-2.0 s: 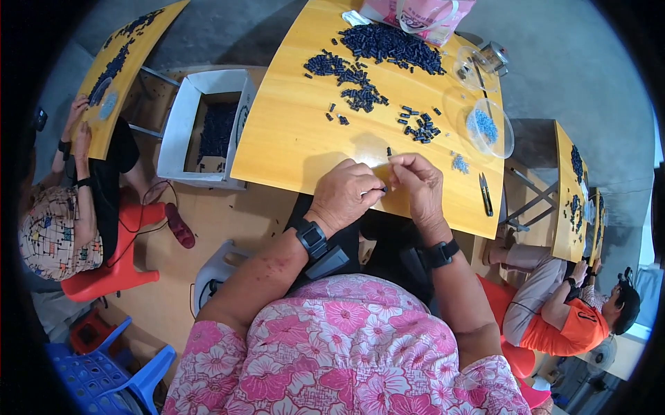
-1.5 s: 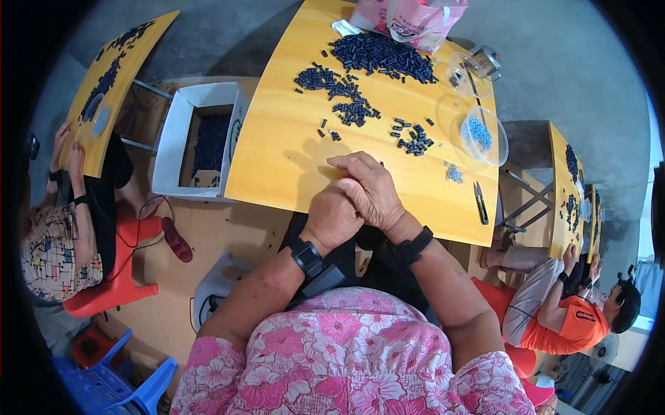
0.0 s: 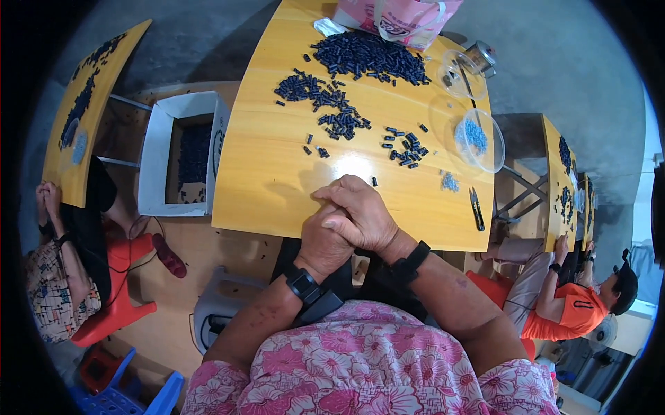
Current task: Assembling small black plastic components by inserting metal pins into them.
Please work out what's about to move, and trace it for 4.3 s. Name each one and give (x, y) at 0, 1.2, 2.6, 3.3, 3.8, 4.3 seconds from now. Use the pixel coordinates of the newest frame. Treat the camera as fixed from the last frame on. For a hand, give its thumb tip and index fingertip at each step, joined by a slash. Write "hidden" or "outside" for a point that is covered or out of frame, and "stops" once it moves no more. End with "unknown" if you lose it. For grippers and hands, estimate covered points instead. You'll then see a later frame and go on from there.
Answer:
left hand: (360, 224)/(358, 210) (362, 239)/(358, 234) (359, 235)/(363, 228) (356, 220)/(356, 219) stops
right hand: (322, 226)/(321, 194) (371, 200)/(353, 195) (474, 266)/(479, 253) (399, 192)/(400, 186) (415, 175)/(417, 165) (415, 177)/(414, 170)

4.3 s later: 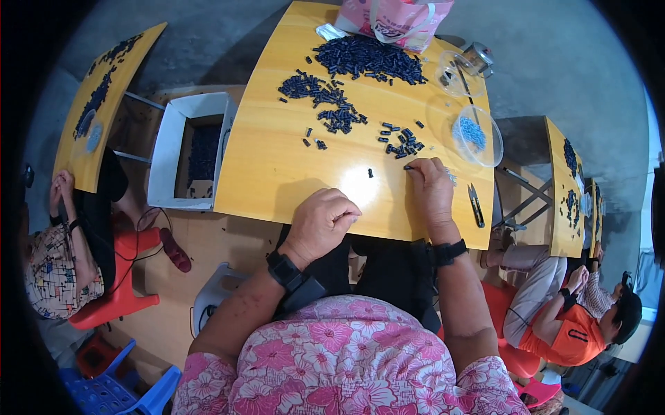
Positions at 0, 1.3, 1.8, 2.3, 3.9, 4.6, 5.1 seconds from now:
small black plastic component: (408, 167) (384, 244) (386, 240) (386, 237) (383, 215) stops
left hand: (356, 215)/(352, 215) (369, 233)/(373, 226) (369, 231)/(372, 226) (371, 234)/(373, 231) (373, 217)/(372, 214) stops
right hand: (413, 174)/(412, 167) (381, 236)/(378, 227) (386, 229)/(382, 224) (383, 231)/(380, 226) (433, 190)/(432, 186) (438, 189)/(439, 188) (441, 173)/(440, 173)

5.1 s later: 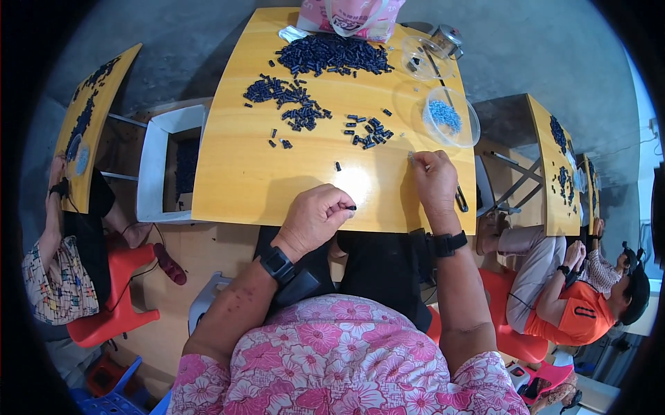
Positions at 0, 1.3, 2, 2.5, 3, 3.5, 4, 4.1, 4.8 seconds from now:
small black plastic component: (351, 207) (351, 206) (353, 203) (354, 202) (354, 201) (353, 197) (349, 197) (349, 198) (341, 196)
left hand: (347, 211)/(347, 208) (348, 208)/(348, 205) (350, 209)/(348, 203) (349, 207)/(348, 201) (349, 205)/(347, 199) (348, 201)/(347, 196) (344, 203)/(345, 197) (344, 203)/(345, 197) (340, 200)/(334, 196)
right hand: (417, 160)/(417, 160) (404, 174)/(405, 172) (365, 203)/(365, 194) (367, 204)/(365, 197) (362, 201)/(360, 195) (362, 202)/(357, 195) (357, 207)/(352, 201) (357, 208)/(352, 202) (345, 173)/(346, 167)

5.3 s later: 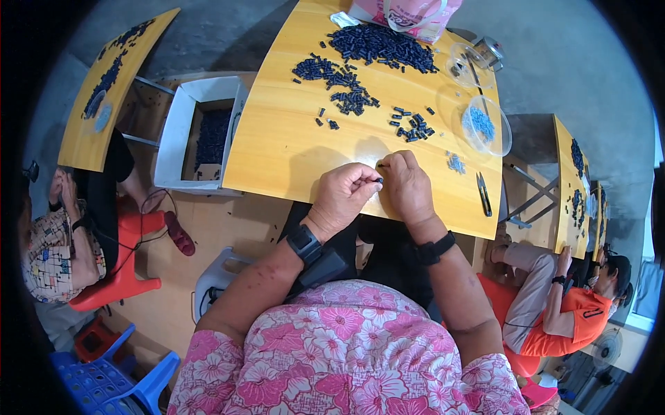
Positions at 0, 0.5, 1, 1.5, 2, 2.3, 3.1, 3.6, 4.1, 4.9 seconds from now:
short black plastic cap: (380, 166) (382, 173) (384, 177) (392, 181) (390, 183) (389, 183) hidden hidden hidden hidden
right hand: (383, 169)/(385, 166) (382, 179)/(385, 173) (387, 182)/(387, 176) (396, 184)/(396, 175) (393, 185)/(395, 175) (393, 184)/(395, 175) (391, 186)/(387, 180) stops

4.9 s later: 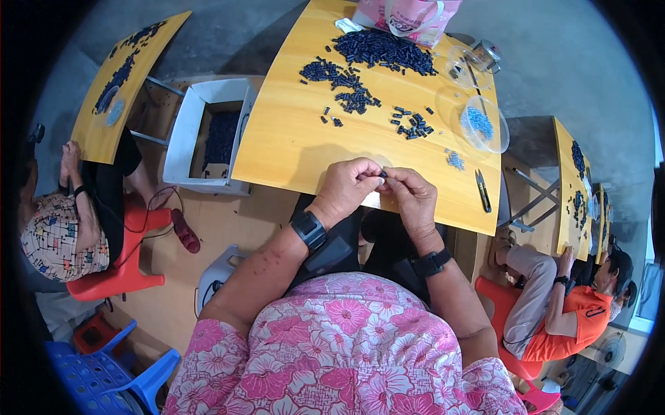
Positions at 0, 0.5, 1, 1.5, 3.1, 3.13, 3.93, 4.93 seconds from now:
small black plastic component: (382, 174) hidden hidden hidden hidden hidden hidden (383, 217)
left hand: (377, 180)/(378, 177) (374, 191)/(374, 186) (371, 193)/(369, 180) (371, 196)/(371, 188) (372, 196)/(370, 176) (373, 196)/(370, 176) (372, 191)/(371, 182) (376, 218)/(381, 215)
right hand: (389, 180)/(386, 172) (376, 151)/(372, 137) (341, 171)/(340, 151) (340, 168)/(339, 156) (330, 172)/(337, 159) (330, 172)/(337, 159) (341, 168)/(342, 161) (382, 230)/(387, 211)

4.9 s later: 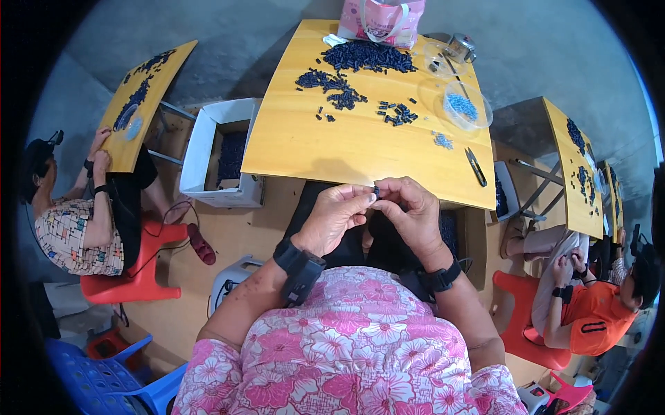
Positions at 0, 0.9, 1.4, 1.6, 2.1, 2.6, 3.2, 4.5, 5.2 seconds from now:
small black plastic component: (376, 192) (389, 209) (391, 217) (392, 218) (400, 209) hidden hidden hidden hidden
small black plastic component: hidden hidden hidden hidden hidden hidden (397, 123) (395, 147) (386, 165)
left hand: (369, 192)/(374, 191) (390, 233)/(392, 193) (398, 239)/(402, 192) (399, 239)/(402, 192) (386, 231)/(389, 184) (380, 229)/(395, 206) (376, 193)/(385, 182) (374, 174)/(377, 163) (383, 172)/(383, 167)
right hand: (377, 204)/(379, 185) (386, 220)/(391, 199) (387, 227)/(393, 208) (387, 227)/(394, 209) (404, 220)/(408, 200) (478, 232)/(482, 221) (430, 170)/(430, 164) (402, 154)/(403, 148) (395, 174)/(397, 166)

